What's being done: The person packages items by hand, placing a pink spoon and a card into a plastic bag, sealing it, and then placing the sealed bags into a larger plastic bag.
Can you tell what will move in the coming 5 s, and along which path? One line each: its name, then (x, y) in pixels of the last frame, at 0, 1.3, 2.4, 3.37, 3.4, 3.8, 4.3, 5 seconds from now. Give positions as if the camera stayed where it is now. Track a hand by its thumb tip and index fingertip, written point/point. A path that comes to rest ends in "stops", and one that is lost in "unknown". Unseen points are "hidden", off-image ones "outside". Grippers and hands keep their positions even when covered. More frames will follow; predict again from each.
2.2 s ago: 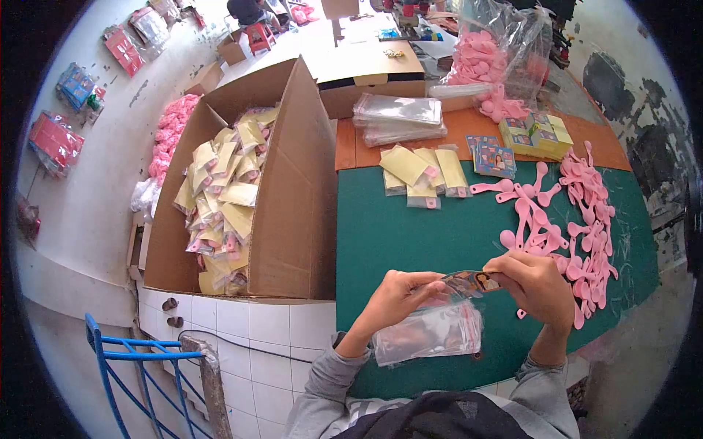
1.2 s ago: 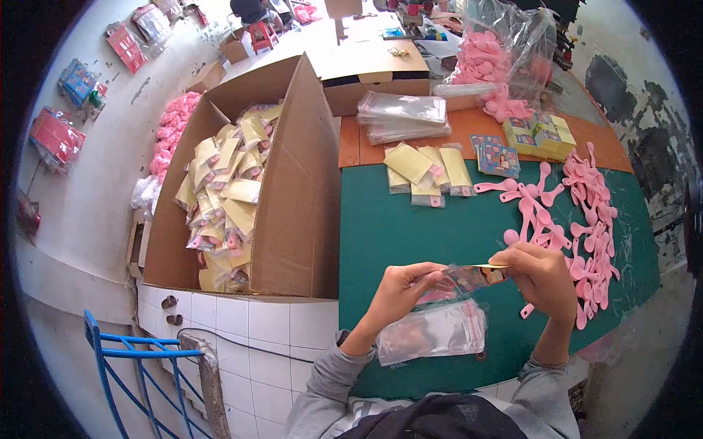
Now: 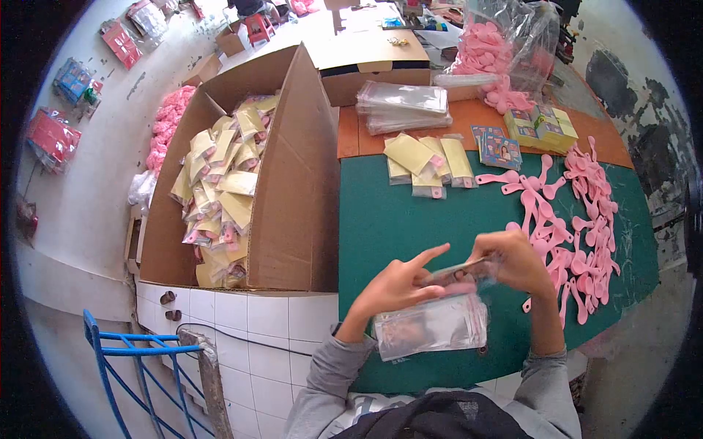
clear plastic bag with pink spoon: (456, 279) (425, 227) (431, 231) (430, 238) (430, 239) (430, 238) (432, 238) (425, 237)
picture card with yellow back: (456, 272) (428, 215) (433, 218) (431, 227) (430, 228) (428, 225) (430, 231) (423, 232)
left hand: (439, 293)/(443, 247) (407, 265)/(395, 255) (404, 265)/(409, 250) (415, 268)/(421, 257) (416, 268)/(422, 258) (415, 268)/(419, 252) (427, 274)/(423, 265) (424, 264)/(413, 256)
right hand: (475, 269)/(478, 261) (427, 268)/(427, 249) (422, 285)/(423, 272) (566, 211)/(572, 200) (574, 206)/(581, 194) (447, 264)/(451, 246) (454, 257)/(456, 257) (450, 247)/(453, 245)

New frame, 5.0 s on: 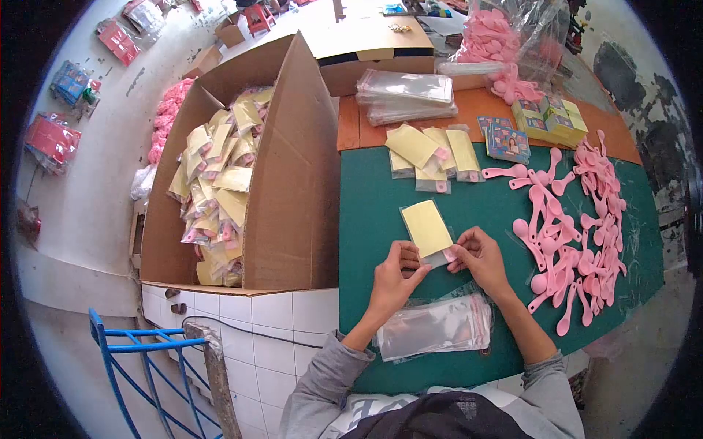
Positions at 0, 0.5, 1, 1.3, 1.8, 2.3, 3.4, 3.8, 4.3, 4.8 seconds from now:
clear plastic bag with pink spoon: (428, 234) (428, 233) (445, 176) stops
picture card with yellow back: (426, 228) (426, 228) (444, 171) stops
pink plastic spoon: (528, 240) (528, 240) (531, 242) (519, 248) (489, 263) (475, 277) (422, 256) (437, 273) (427, 270) (449, 281)
clear plastic bag: hidden hidden (442, 327) (446, 322) (450, 289) (455, 285) (421, 255) (436, 276) (437, 257) (459, 270)
picture card with yellow back: (510, 143) (510, 143) (510, 143) (510, 143) (510, 143) (510, 143) (510, 143) (507, 144) (511, 145) (485, 271)
left hand: (427, 264)/(416, 255) (424, 265)/(422, 245) (459, 290)/(454, 270) (460, 303)/(460, 284) (451, 280)/(446, 267) (458, 277)/(463, 260) (394, 260)/(421, 236) (414, 264)/(452, 244) (423, 234)/(445, 234) (455, 256)/(462, 248)
right hand: (455, 246)/(458, 243) (453, 249)/(448, 237) (547, 259)/(547, 251) (559, 224)/(561, 219) (518, 247)/(518, 246) (500, 257)/(504, 256) (519, 140)/(534, 140) (521, 140)/(533, 136) (525, 142)/(529, 128) (502, 251)/(499, 239)

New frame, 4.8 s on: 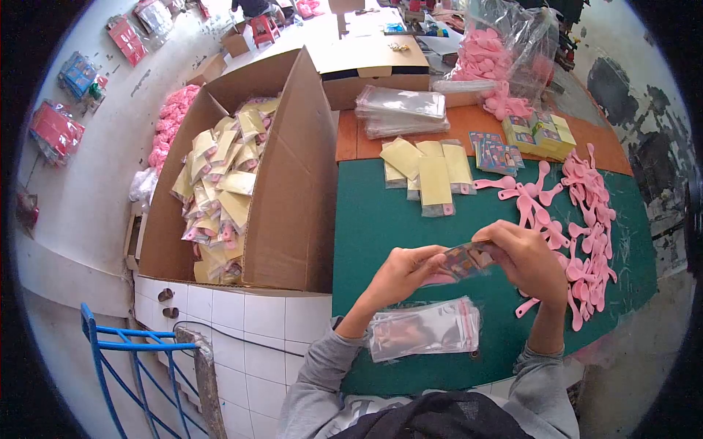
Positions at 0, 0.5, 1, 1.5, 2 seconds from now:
pink plastic spoon: (437, 280) (421, 288) (426, 291) (434, 268) (457, 229)
clear plastic bag: (446, 269) (433, 274) (439, 275) (440, 261) (445, 222)
picture card with yellow back: (467, 259) (439, 263) (438, 265) (429, 256) (432, 214)
left hand: (443, 256)/(449, 250) (432, 267)/(443, 230) (441, 271)/(437, 215) (422, 274)/(398, 204) (404, 250)/(372, 211)
right hand: (486, 249)/(482, 237) (460, 250)/(462, 242) (455, 265)/(450, 248) (465, 255)/(467, 246) (459, 234)/(458, 217)

